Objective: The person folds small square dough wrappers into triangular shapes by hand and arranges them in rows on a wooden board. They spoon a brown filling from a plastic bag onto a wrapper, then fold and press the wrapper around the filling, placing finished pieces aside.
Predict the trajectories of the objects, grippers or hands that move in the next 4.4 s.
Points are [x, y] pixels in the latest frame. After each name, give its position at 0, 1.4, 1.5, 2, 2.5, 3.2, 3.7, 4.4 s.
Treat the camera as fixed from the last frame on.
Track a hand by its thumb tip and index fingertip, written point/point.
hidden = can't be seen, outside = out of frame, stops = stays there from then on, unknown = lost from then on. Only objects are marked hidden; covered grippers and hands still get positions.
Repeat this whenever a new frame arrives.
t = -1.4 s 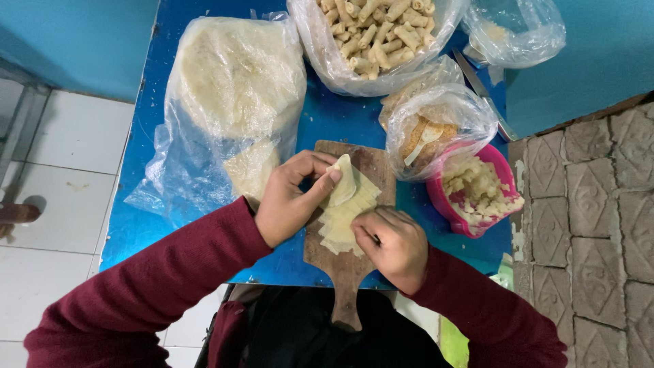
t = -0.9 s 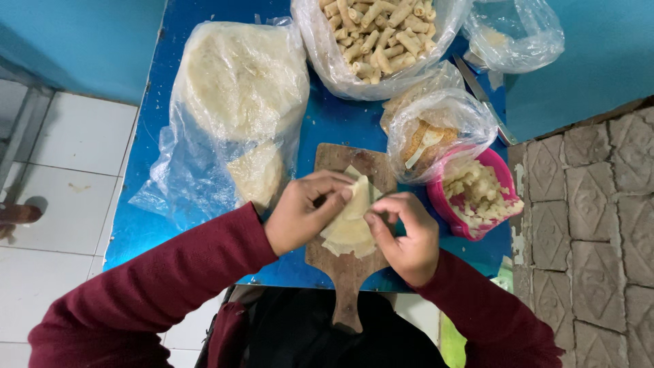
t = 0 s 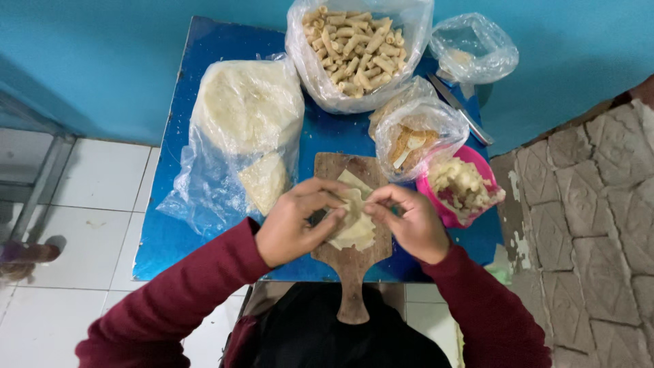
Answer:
square dough wrapper: [345, 212] [327, 267] [327, 267] [331, 275] [335, 279] [339, 280] [313, 305] [346, 266]
square dough wrapper: hidden hidden hidden hidden [340, 271] [354, 272] [345, 259] [350, 252]
square dough wrapper: [355, 210] [352, 239] [351, 239] [351, 243] [351, 243] hidden hidden hidden
left hand: [339, 217]/[338, 209] [332, 261]/[324, 261] [331, 260]/[324, 261] [338, 275]/[331, 272] [342, 281]/[333, 277] [334, 290]/[331, 290] [305, 299]/[309, 304] [331, 285]/[321, 283]
right hand: [368, 210]/[370, 204] [357, 242]/[365, 230] [358, 244]/[365, 228] [360, 251]/[365, 241] [360, 267]/[366, 263] [369, 263]/[373, 262] [359, 270]/[361, 263] [362, 251]/[366, 246]

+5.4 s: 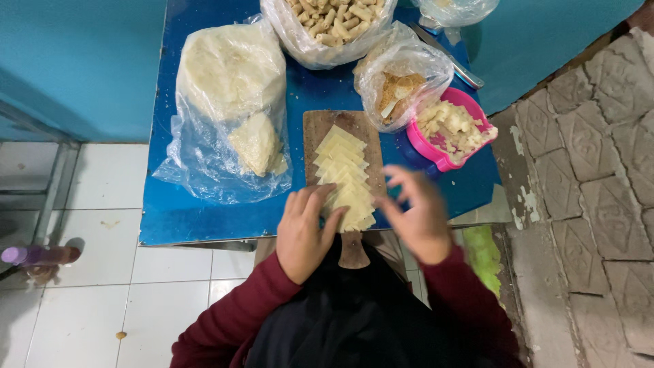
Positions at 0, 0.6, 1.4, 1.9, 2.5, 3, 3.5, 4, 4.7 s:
left hand: [340, 210]/[331, 186] [314, 205]/[306, 188] [310, 206]/[304, 191] [312, 205]/[305, 193] [309, 205]/[303, 193] [310, 205]/[304, 193] [309, 206]/[303, 194] [317, 206]/[312, 193] [335, 200]/[326, 163]
right hand: [380, 198]/[389, 168] [423, 164]/[455, 128] [427, 167]/[453, 130] [422, 165]/[446, 131] [431, 153]/[455, 120] [422, 160]/[450, 141] [424, 155]/[456, 147] [429, 159]/[453, 134] [383, 196]/[355, 191]

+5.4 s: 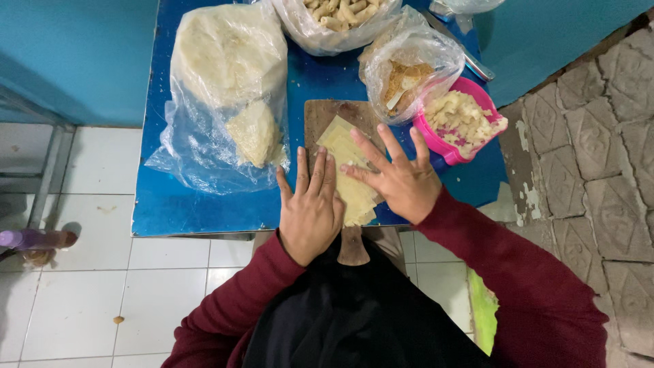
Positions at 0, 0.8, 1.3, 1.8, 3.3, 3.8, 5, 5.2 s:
left hand: [336, 195]/[327, 156] [336, 194]/[321, 155] [337, 194]/[324, 156] [336, 175]/[330, 140] [332, 175]/[326, 141] stops
right hand: [381, 170]/[345, 162] [377, 167]/[339, 161] [375, 131]/[341, 123] [370, 144]/[340, 132] [372, 130]/[337, 120] [371, 151]/[335, 136] [379, 138]/[351, 125] [379, 139]/[343, 132]

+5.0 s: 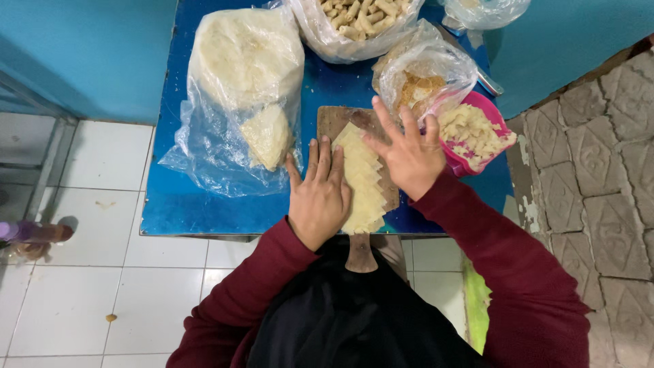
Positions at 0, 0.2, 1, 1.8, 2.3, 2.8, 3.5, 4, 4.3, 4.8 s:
left hand: [343, 181]/[336, 146] [342, 182]/[336, 146] [342, 182]/[337, 146] [342, 205]/[338, 169] stops
right hand: [392, 147]/[364, 133] [392, 148]/[357, 139] [383, 141]/[348, 125] [391, 226]/[358, 199] [399, 228]/[381, 212] [394, 238]/[352, 225] [392, 203]/[386, 202] [397, 215]/[368, 196] [394, 237]/[375, 196] [385, 194]/[381, 200]

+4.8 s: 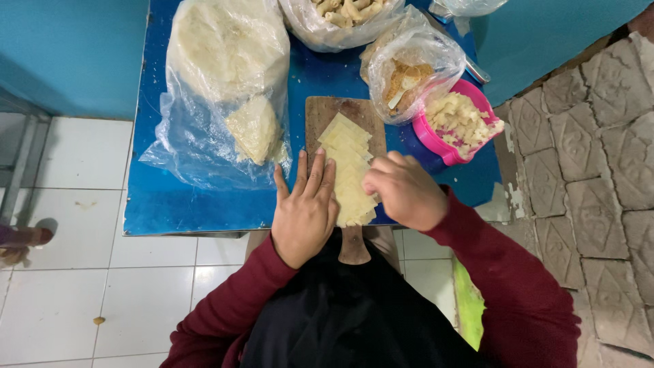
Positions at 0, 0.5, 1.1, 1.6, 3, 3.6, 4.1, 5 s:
small white plastic spoon: [402, 91] [402, 91] [402, 91] [402, 91] [434, 71] [431, 73] [424, 123] [382, 198]
left hand: [332, 197]/[328, 160] [332, 197]/[328, 160] [333, 196]/[331, 159] [333, 196]/[330, 160] [333, 195]/[331, 159] [333, 190]/[329, 159] [333, 209]/[325, 199] [336, 214]/[328, 212]
right hand: [377, 185]/[373, 191] [397, 188]/[366, 179] [398, 181]/[370, 176] [387, 194]/[352, 186] [446, 61]/[442, 61] [450, 58]/[441, 57] [466, 116]/[452, 117] [410, 220]/[397, 212]

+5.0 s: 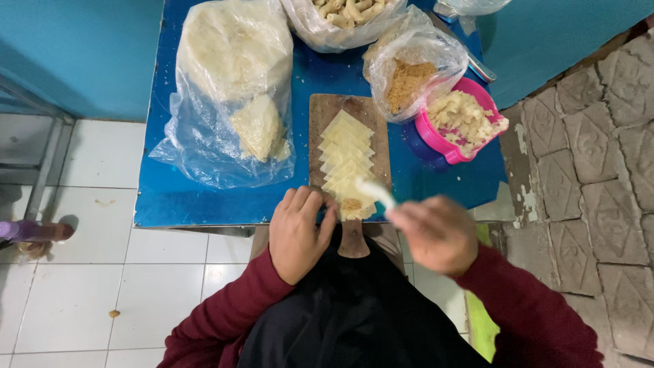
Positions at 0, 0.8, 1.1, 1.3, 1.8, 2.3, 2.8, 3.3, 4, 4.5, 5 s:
small white plastic spoon: [379, 194] [410, 86] stops
square dough wrapper: [350, 203] [356, 204] [360, 205] [359, 205] [352, 209] [358, 205] [352, 203] [354, 195] [354, 186] [354, 182] [357, 175]
left hand: [333, 208]/[326, 207] [342, 207]/[349, 193] [349, 207]/[353, 193] [349, 208]/[352, 192] [349, 219]/[350, 205] [352, 202]/[344, 198] [349, 204]/[348, 197] [348, 192]/[346, 188] [349, 190]/[346, 187] [348, 185]/[347, 182] [347, 194]/[342, 179]
right hand: [406, 215]/[392, 207] [378, 209]/[385, 204] [373, 210]/[378, 206] [373, 211]/[370, 204] [364, 217]/[360, 202] [365, 200]/[368, 199] [364, 206]/[362, 198] [363, 194]/[365, 190] [366, 192]/[360, 186] [365, 191]/[358, 182] [371, 179]/[362, 161]

